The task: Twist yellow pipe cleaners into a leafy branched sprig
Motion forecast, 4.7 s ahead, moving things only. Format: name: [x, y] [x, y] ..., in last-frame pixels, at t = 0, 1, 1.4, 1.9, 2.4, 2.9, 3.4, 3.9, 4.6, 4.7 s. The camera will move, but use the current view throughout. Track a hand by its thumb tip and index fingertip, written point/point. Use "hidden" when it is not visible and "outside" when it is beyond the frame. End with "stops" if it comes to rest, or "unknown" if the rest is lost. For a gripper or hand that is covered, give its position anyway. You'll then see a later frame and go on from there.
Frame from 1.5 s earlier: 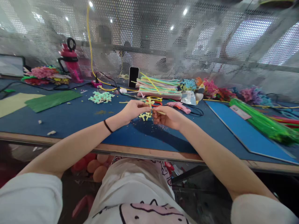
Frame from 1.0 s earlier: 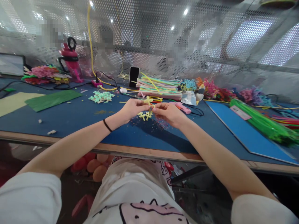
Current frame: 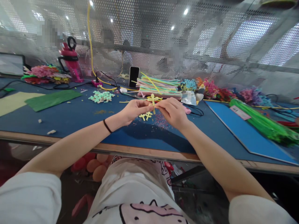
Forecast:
yellow pipe cleaner sprig: [153, 101] [155, 103] [153, 101] [154, 102] [149, 99] [147, 104] [146, 105] [148, 104] [150, 110] [150, 109]
left hand: [155, 108]/[152, 110] [151, 108]/[151, 108] [153, 106]/[150, 111] [154, 108]/[152, 109] [151, 105]/[149, 106] [153, 109]/[151, 109] [151, 107]/[151, 107] [150, 106]/[150, 105] [151, 114]/[153, 108] [151, 111]/[152, 109]
right hand: [158, 109]/[155, 107] [154, 108]/[158, 112] [155, 110]/[152, 109] [153, 107]/[155, 110] [153, 102]/[155, 111] [152, 111]/[156, 115] [152, 109]/[153, 109] [153, 106]/[154, 108] [152, 110]/[155, 111] [152, 109]/[154, 111]

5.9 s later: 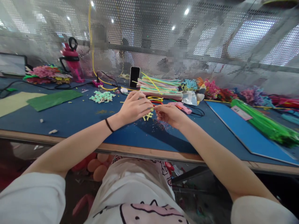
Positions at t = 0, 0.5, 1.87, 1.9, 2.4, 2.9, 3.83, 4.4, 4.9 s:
yellow pipe cleaner sprig: [152, 108] [153, 106] [152, 106] [152, 106] [151, 109] [147, 106] [151, 109] [150, 111] [151, 114]
left hand: [150, 111]/[153, 109] [152, 108]/[151, 107] [154, 108]/[151, 108] [154, 108]/[151, 109] [151, 112]/[154, 106] [155, 110]/[152, 114] [150, 109]/[150, 110] [151, 111]/[149, 114] [152, 113]/[150, 116]
right hand: [153, 109]/[156, 111] [154, 109]/[155, 110] [154, 107]/[155, 109] [154, 107]/[154, 108] [154, 108]/[157, 110] [154, 107]/[154, 108] [153, 110]/[153, 111] [152, 111]/[152, 111] [151, 116]/[152, 115]

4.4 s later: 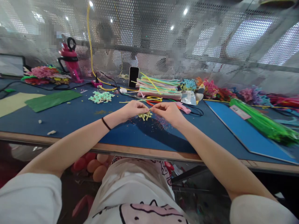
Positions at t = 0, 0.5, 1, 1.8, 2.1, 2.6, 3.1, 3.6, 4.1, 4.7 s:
yellow pipe cleaner sprig: [149, 111] [150, 114] [149, 107] [152, 100] [152, 99] [150, 101] [151, 103] [153, 99] [150, 99] [152, 102]
left hand: [150, 111]/[148, 114] [151, 113]/[149, 116] [152, 110]/[151, 112] [152, 108]/[150, 109] [153, 106]/[151, 107] [152, 107]/[150, 109] [150, 109]/[152, 109] [152, 106]/[150, 106] [151, 104]/[148, 108] [151, 107]/[149, 111]
right hand: [151, 111]/[151, 111] [150, 116]/[151, 115] [150, 109]/[152, 111] [152, 107]/[152, 108] [152, 106]/[152, 108] [151, 107]/[151, 109] [152, 109]/[153, 110] [154, 105]/[153, 105] [150, 107]/[150, 107] [153, 106]/[152, 105]

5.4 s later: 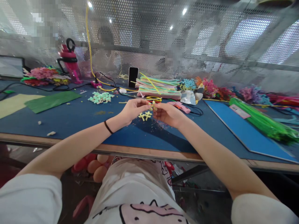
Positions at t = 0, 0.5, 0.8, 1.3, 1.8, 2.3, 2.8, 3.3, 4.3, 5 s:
yellow pipe cleaner sprig: [153, 106] [151, 104] [150, 106] [151, 105] [151, 109] [151, 104] [150, 102] [147, 105] [147, 104] [150, 103]
left hand: [152, 107]/[149, 106] [150, 105]/[148, 104] [150, 105]/[148, 105] [151, 105]/[150, 107] [151, 109]/[149, 109] [151, 108]/[149, 112] [150, 105]/[149, 108] [151, 107]/[148, 110] [147, 102]/[146, 103] [149, 104]/[148, 103]
right hand: [153, 106]/[154, 108] [154, 104]/[154, 107] [149, 108]/[150, 107] [152, 106]/[154, 109] [150, 109]/[153, 112] [149, 108]/[151, 112] stops

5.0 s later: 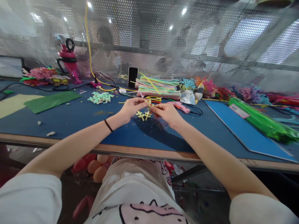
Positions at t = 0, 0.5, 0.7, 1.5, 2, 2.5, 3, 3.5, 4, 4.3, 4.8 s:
yellow pipe cleaner sprig: [149, 103] [150, 102] [150, 102] [152, 107] [152, 116] [152, 118] [153, 119] stops
long yellow pipe cleaner: [121, 103] [121, 103] [121, 103] [121, 103] [121, 103] [140, 100] [140, 100] [149, 100] [168, 95] [162, 114] [167, 116]
left hand: [149, 104]/[147, 103] [148, 103]/[147, 102] [149, 105]/[148, 104] [149, 106]/[149, 107] [143, 104]/[145, 103] [136, 103]/[139, 100] [136, 103]/[137, 102] [124, 103]/[125, 105] [139, 102]/[142, 102] stops
right hand: [148, 109]/[150, 112] [150, 109]/[151, 110] [150, 107]/[150, 109] [150, 109]/[152, 112] [151, 119]/[153, 116] [151, 120]/[152, 116] [152, 117]/[153, 115] [163, 105]/[161, 101] [156, 103]/[158, 99] [158, 102]/[158, 100] [153, 105]/[157, 103]

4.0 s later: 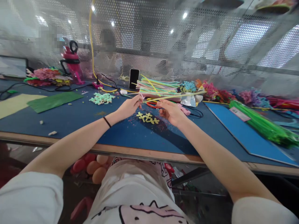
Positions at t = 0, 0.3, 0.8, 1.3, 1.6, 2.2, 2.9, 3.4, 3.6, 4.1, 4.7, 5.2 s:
long yellow pipe cleaner: [169, 97] [163, 115] [167, 117] [170, 121] [168, 123] [168, 125] [168, 125] [168, 127] [168, 127] [167, 121] [162, 95] [162, 95]
left hand: [140, 103]/[143, 104] [140, 103]/[143, 105] [142, 104]/[142, 105] [146, 111]/[150, 113] [153, 112]/[148, 117] [149, 114]/[147, 118] [148, 114]/[147, 119] [147, 115]/[147, 119] [148, 115]/[147, 119] [148, 110]/[148, 115] [149, 110]/[148, 107] [153, 113]/[150, 116]
right hand: [157, 104]/[158, 101] [159, 103]/[159, 101] [154, 106]/[158, 105] [155, 110]/[156, 107] [151, 113]/[155, 108] [149, 116]/[154, 110] [149, 115]/[154, 110] [148, 116]/[152, 113] [148, 116]/[152, 113] [152, 109]/[155, 108] [164, 100]/[162, 93] [163, 98]/[165, 96]

